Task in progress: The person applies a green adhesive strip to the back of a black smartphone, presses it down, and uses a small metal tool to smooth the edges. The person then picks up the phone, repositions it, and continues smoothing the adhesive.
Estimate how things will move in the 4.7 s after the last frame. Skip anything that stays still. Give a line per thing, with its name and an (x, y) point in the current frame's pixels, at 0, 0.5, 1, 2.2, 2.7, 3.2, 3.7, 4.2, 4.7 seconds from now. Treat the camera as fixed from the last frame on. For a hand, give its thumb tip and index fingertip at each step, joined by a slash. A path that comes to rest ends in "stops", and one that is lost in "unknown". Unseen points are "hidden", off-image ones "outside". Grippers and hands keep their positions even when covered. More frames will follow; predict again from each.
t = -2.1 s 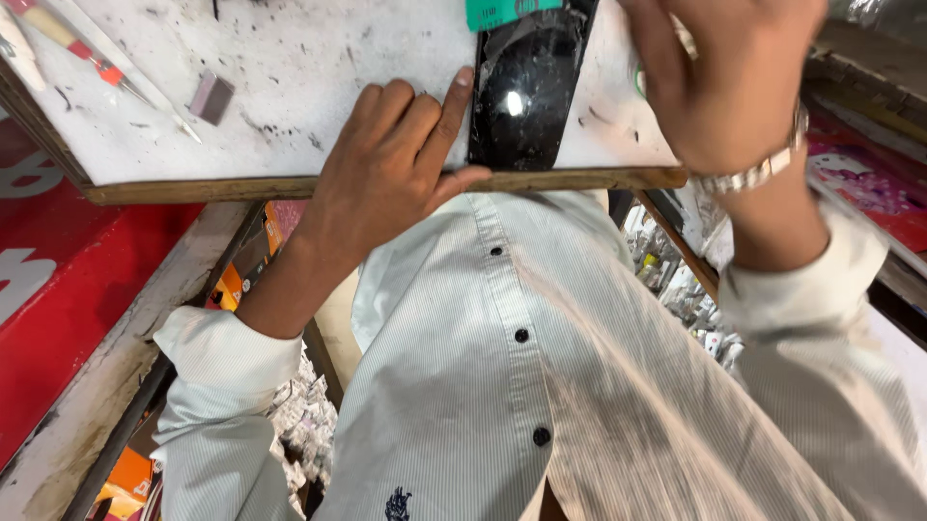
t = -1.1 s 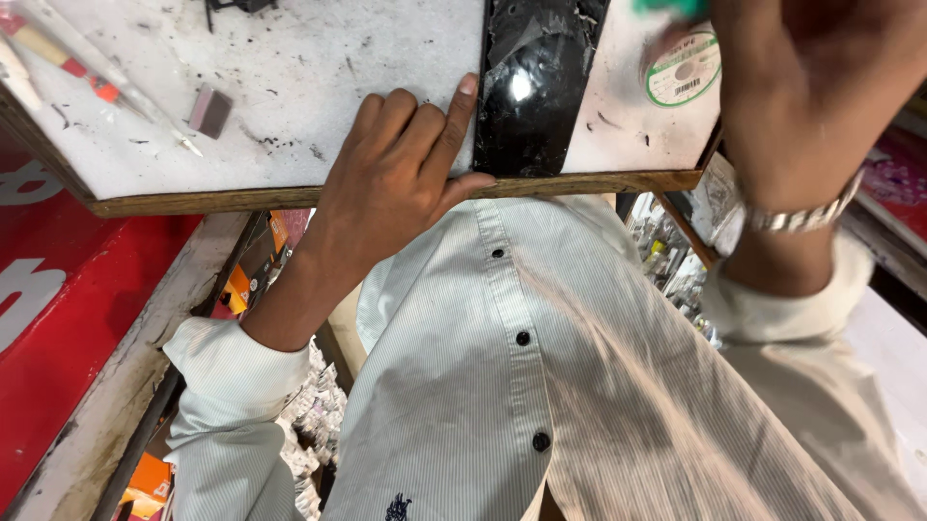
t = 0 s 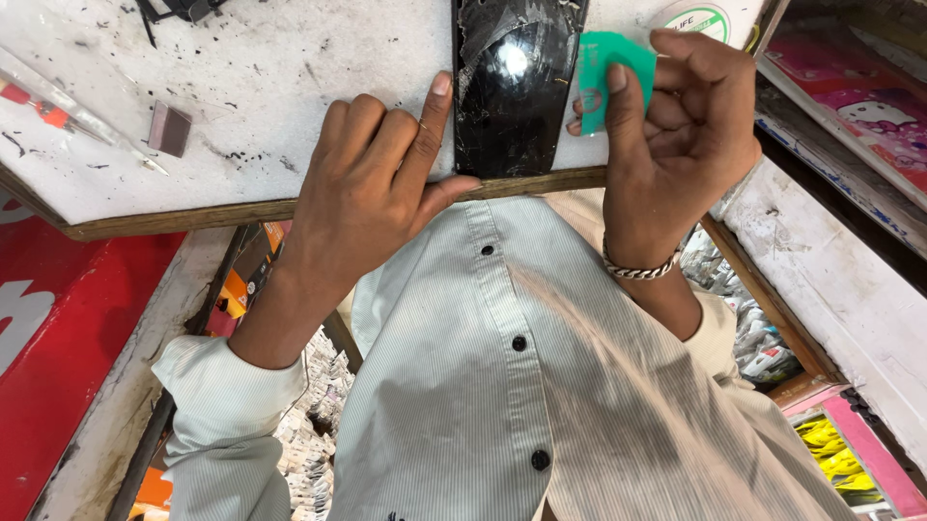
right hand: (621, 63)/(659, 52) (624, 61)/(660, 45) (617, 67)/(654, 50) (615, 64)/(653, 59) (612, 72)/(648, 69) (610, 72)/(651, 68) (620, 72)/(657, 63) (617, 72)/(654, 67) (618, 72)/(656, 55)

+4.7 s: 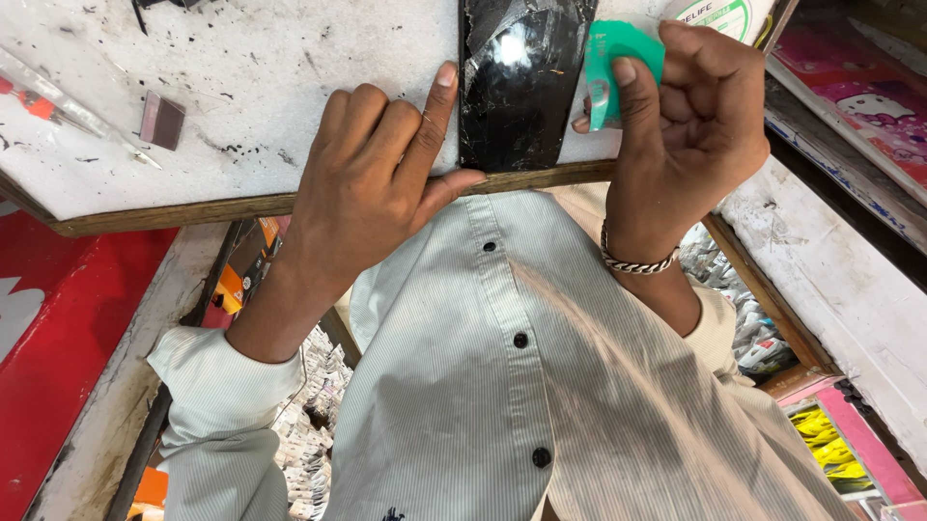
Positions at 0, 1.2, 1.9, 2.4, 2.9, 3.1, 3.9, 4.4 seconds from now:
small wire spool with green and white label: (716, 19) (716, 19) (716, 19) (737, 64) (827, 15) (808, 23) (764, 36) (736, 88)
right hand: (629, 55)/(670, 36) (608, 62)/(663, 49) (702, 98)/(722, 25) (747, 97)/(734, 21) (754, 69)/(722, 16) (748, 69)/(716, 20) (731, 83)/(701, 52) (721, 89)/(696, 67)

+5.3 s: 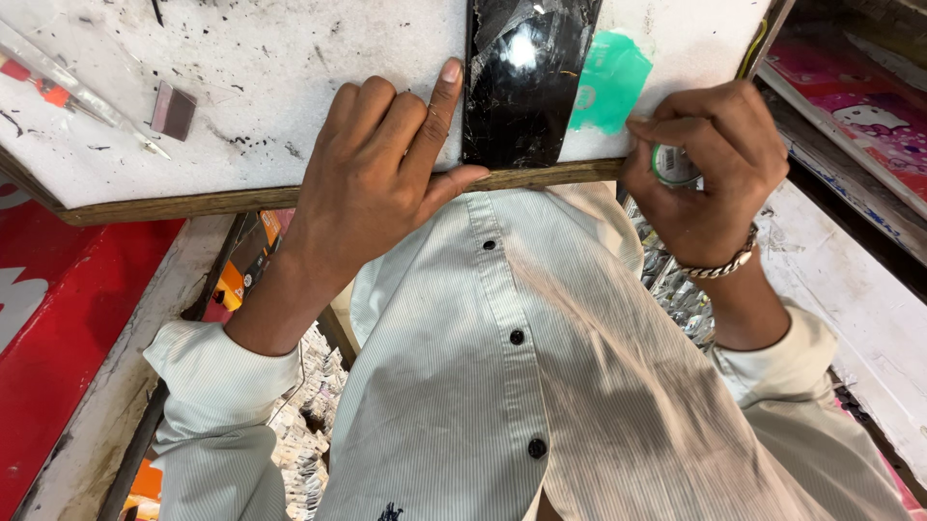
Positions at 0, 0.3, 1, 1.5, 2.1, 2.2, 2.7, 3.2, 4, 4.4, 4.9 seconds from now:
green plastic card: (610, 81) (600, 88) (595, 89) (637, 31) stops
small wire spool with green and white label: (675, 162) (656, 173) (648, 179) (665, 150) (653, 185) (660, 148) (644, 153) (623, 170) (631, 175) (629, 176) (636, 153)
right hand: (642, 139)/(645, 131) (618, 143)/(629, 138) (614, 146)/(614, 142) (623, 163)/(600, 138) (638, 155)/(609, 117) (631, 157)/(605, 121) (551, 184)/(592, 106) (542, 182)/(590, 90) (538, 179)/(583, 116) (538, 181)/(589, 129) (534, 183)/(592, 112)

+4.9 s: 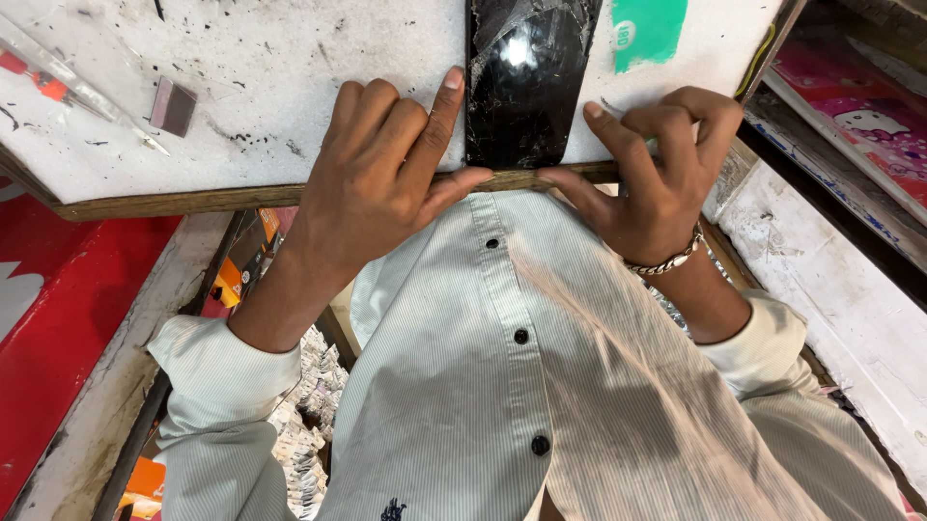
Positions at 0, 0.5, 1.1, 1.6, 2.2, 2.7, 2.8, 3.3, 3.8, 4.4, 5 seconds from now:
green plastic card: (647, 29) (650, 25) outside outside outside outside outside outside outside outside outside
small wire spool with green and white label: (639, 153) (648, 124) stops
right hand: (535, 183)/(594, 112) (657, 49)/(713, 13) outside (632, 15)/outside (652, 19)/outside (655, 19)/outside (654, 19)/outside (656, 20)/(656, 8) (645, 13)/outside (644, 13)/outside (649, 4)/outside

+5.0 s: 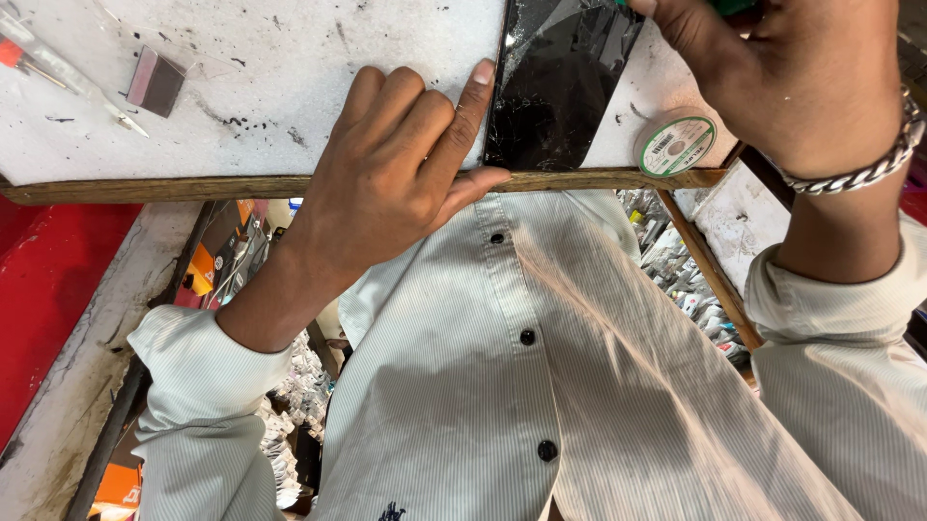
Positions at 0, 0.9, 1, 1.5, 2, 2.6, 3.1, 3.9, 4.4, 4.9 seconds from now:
green plastic card: (721, 6) (747, 7) (744, 7) (741, 12) (740, 11) (744, 12) hidden hidden hidden hidden
small wire spool with green and white label: (676, 145) (676, 145) (676, 145) (676, 145) (676, 145) (676, 145) (676, 145) (697, 146) (735, 145) hidden
right hand: (678, 12)/outside (680, 8)/(692, 16) (683, 6)/(691, 17) (678, 8)/(687, 19) (680, 10)/(685, 15) (672, 18)/(676, 8) unknown

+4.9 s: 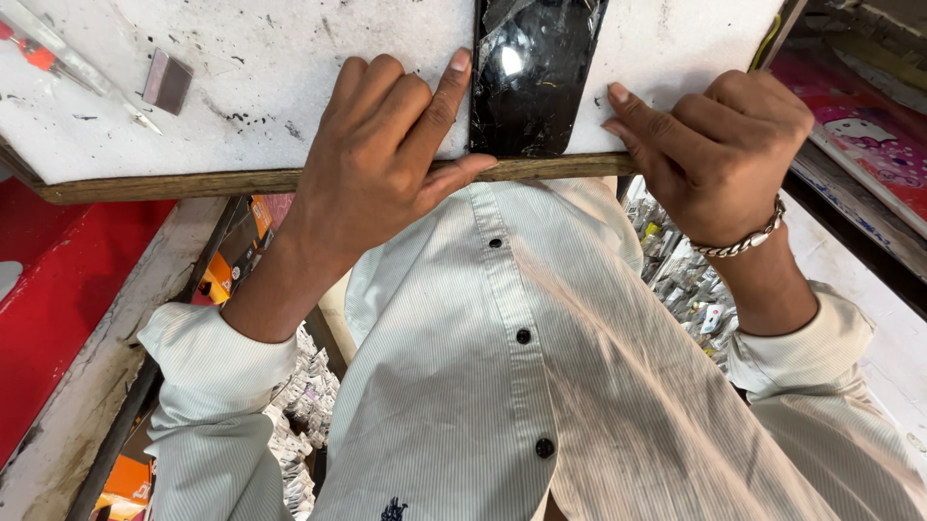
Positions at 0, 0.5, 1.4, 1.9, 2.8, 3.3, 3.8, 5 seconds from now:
left hand: (490, 173)/(464, 61) (488, 165)/(465, 64) (486, 169)/(466, 65) (488, 164)/(463, 69) (490, 167)/(462, 76) (483, 166)/(465, 68) (484, 166)/(461, 68) (501, 156)/(474, 115)
right hand: (616, 121)/(618, 96) (643, 106)/(629, 95) (614, 143)/(597, 87) (553, 172)/(592, 75) (556, 160)/(597, 73) (554, 167)/(600, 120) (571, 152)/(625, 149) (523, 156)/(600, 46)

